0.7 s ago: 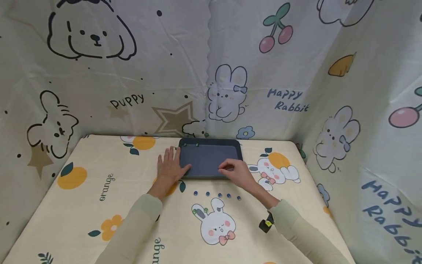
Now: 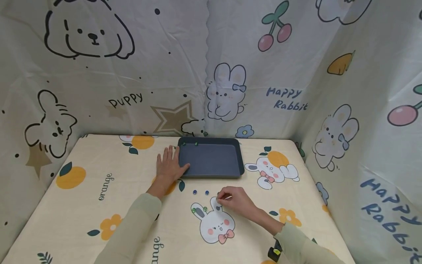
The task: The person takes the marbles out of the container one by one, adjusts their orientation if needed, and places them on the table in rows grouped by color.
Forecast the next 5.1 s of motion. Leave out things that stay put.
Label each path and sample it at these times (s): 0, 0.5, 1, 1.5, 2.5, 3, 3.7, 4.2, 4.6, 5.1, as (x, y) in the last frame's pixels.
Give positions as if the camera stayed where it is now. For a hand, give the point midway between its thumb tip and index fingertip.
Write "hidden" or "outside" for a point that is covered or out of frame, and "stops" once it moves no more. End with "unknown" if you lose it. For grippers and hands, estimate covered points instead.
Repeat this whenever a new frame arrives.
right hand: (217, 199) (217, 204) (217, 205) (218, 206) (215, 187) (204, 161) (195, 146) (195, 145) (196, 145) (199, 145)

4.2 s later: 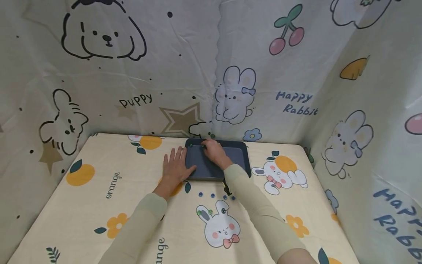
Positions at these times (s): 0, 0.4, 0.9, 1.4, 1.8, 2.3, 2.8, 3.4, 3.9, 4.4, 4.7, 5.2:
green glass marble: (203, 145) (203, 145) (204, 145) (209, 146) (218, 153) (233, 163) (234, 199) (232, 210) stops
right hand: (202, 146) (203, 147) (205, 147) (208, 147) (216, 145) (232, 164) (234, 197) (232, 208) stops

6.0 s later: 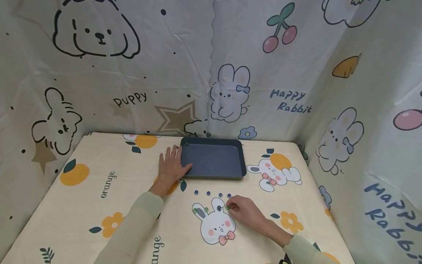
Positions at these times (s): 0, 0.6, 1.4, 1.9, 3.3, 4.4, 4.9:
green glass marble: (187, 144) (187, 144) (187, 144) (187, 144) (186, 143) (194, 145) (215, 148)
right hand: (227, 206) (226, 194) (203, 155) (190, 148) (186, 143) (194, 145) (214, 149)

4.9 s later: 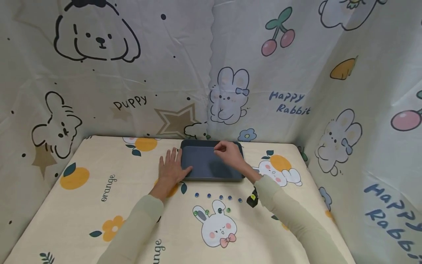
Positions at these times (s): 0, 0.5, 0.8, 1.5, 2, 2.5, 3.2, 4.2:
green glass marble: (215, 150) (240, 171) (242, 191) (240, 209) stops
right hand: (214, 151) (238, 171) (241, 190) (239, 208) stops

